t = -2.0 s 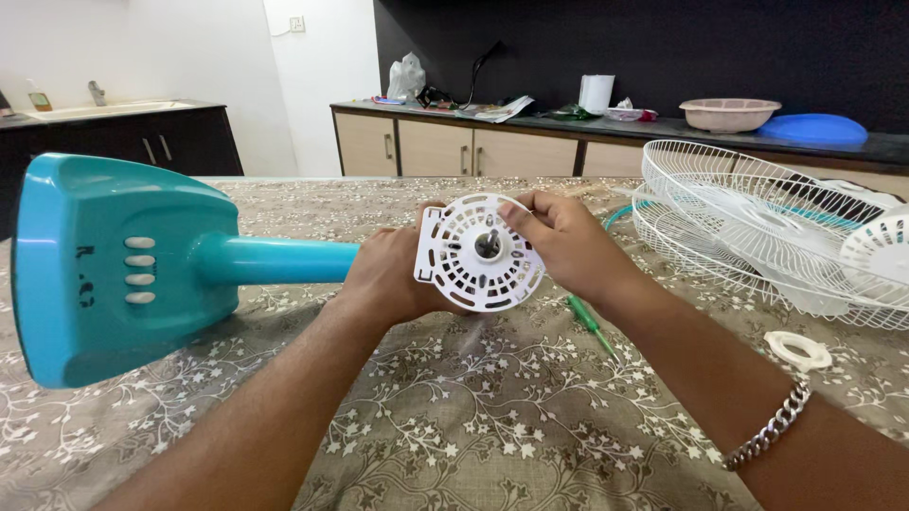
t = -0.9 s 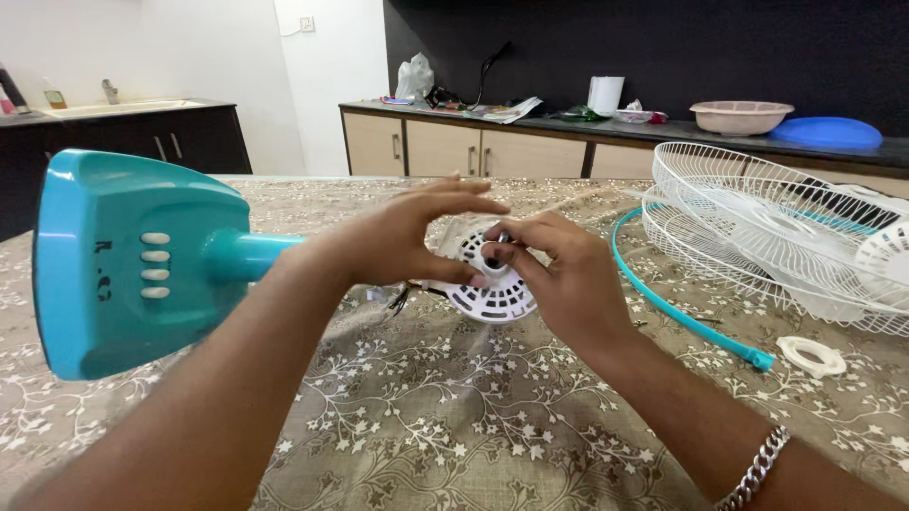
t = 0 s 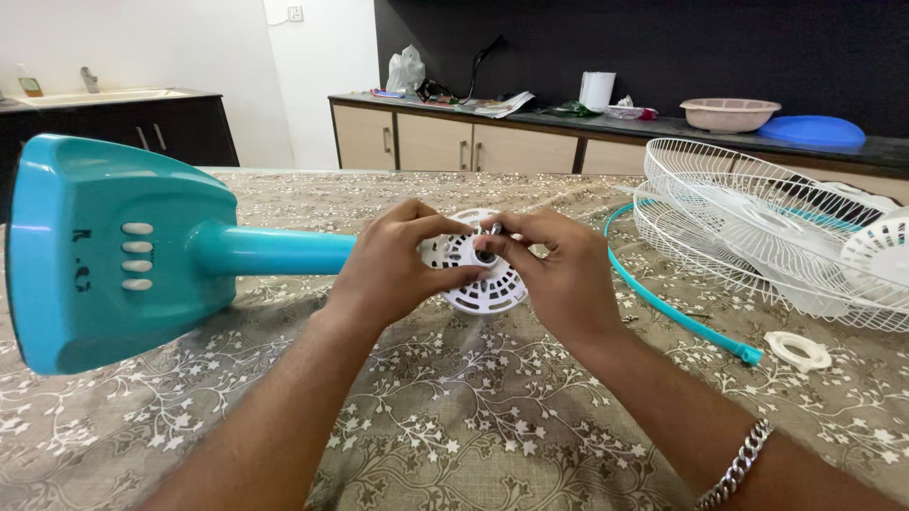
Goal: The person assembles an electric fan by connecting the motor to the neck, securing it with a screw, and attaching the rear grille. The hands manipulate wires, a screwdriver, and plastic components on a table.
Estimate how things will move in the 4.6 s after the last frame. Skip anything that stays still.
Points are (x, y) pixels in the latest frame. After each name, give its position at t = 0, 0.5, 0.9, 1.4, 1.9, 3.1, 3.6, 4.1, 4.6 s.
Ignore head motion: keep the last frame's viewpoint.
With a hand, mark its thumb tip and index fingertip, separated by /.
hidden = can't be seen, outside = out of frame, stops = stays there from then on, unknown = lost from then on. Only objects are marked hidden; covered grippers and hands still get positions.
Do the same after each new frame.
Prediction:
round white slotted motor cover: (481, 263) (484, 254) (485, 257) (484, 258) (481, 261) (498, 262) (496, 264) (497, 267) (502, 268)
left hand: (484, 283)/(460, 238) (490, 268)/(488, 227) (494, 253)/(485, 236) (493, 246)/(484, 231) (489, 262)/(486, 248) (499, 244)/(490, 228) (500, 251)/(493, 237) (500, 258)/(489, 243) (509, 277)/(501, 254)
right hand: (493, 243)/(489, 223) (491, 241)/(490, 223) (495, 240)/(495, 221) (488, 239)/(489, 218) (489, 326)/(534, 211) (475, 322)/(530, 219) (478, 326)/(533, 226) (479, 331)/(538, 225) (491, 320)/(538, 222)

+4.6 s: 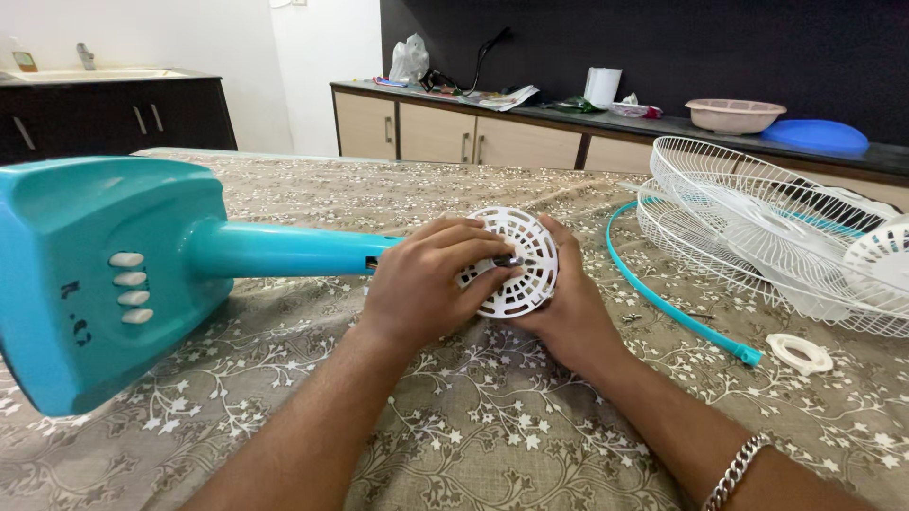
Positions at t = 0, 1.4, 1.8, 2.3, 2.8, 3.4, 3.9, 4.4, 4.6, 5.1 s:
left hand: (514, 271)/(505, 248) (510, 269)/(493, 259) stops
right hand: (493, 315)/(542, 217) (484, 331)/(534, 217) (486, 334)/(542, 215) (552, 251)/(557, 220) (517, 315)/(528, 227) (590, 233)/(587, 232) (526, 336)/(539, 217) (515, 328)/(528, 221) (523, 328)/(531, 220) (619, 274)/(619, 269)

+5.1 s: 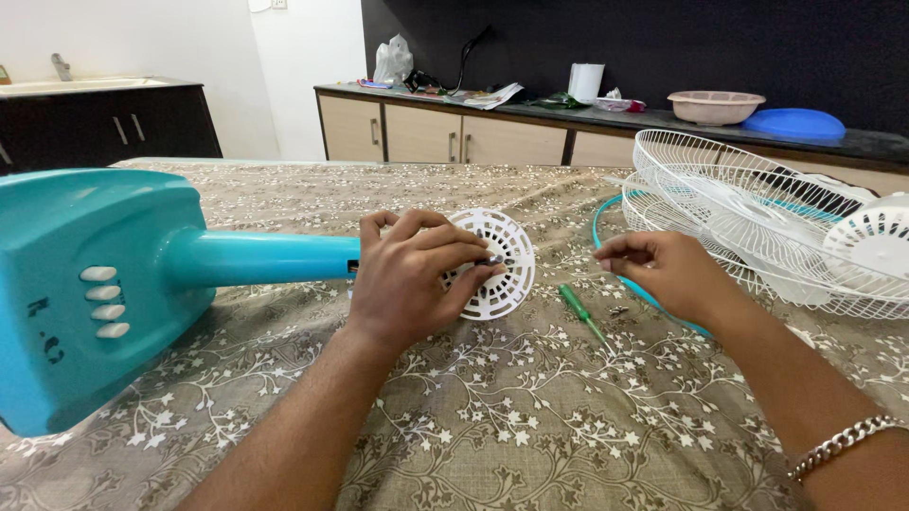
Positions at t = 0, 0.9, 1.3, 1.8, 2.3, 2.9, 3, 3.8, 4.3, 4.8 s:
small metal screw: hidden hidden (573, 245) (505, 242) (484, 239) hidden hidden hidden hidden hidden
right hand: (608, 267)/(608, 263) (627, 302)/(626, 296) (581, 254)/(575, 248) (517, 248)/(518, 239) (496, 248)/(494, 235) (490, 247)/(486, 236) (491, 246)/(489, 234) (500, 257)/(491, 239) (490, 261)/(490, 243) (484, 257)/(478, 240)

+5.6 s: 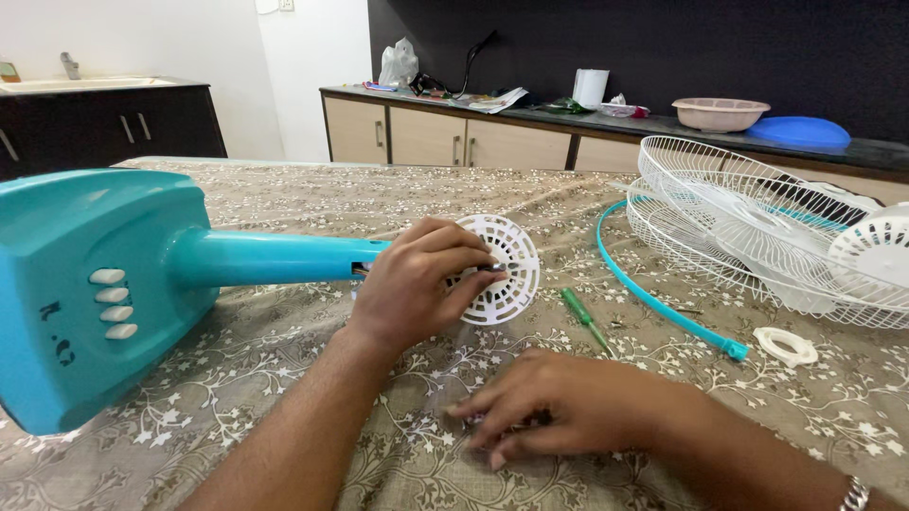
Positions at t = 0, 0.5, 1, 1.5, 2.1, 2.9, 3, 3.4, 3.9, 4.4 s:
small metal screw: hidden hidden hidden hidden (515, 268) (511, 268) (511, 268) (521, 259) (495, 242) (486, 244)
right hand: (501, 465)/(469, 446) (494, 423)/(475, 426) (502, 408)/(490, 404) (495, 392)/(484, 394) (528, 279)/(521, 269) (530, 278)/(519, 265) (528, 279)/(520, 264) (532, 274)/(526, 258) (505, 250)/(504, 235) (497, 256)/(492, 239)

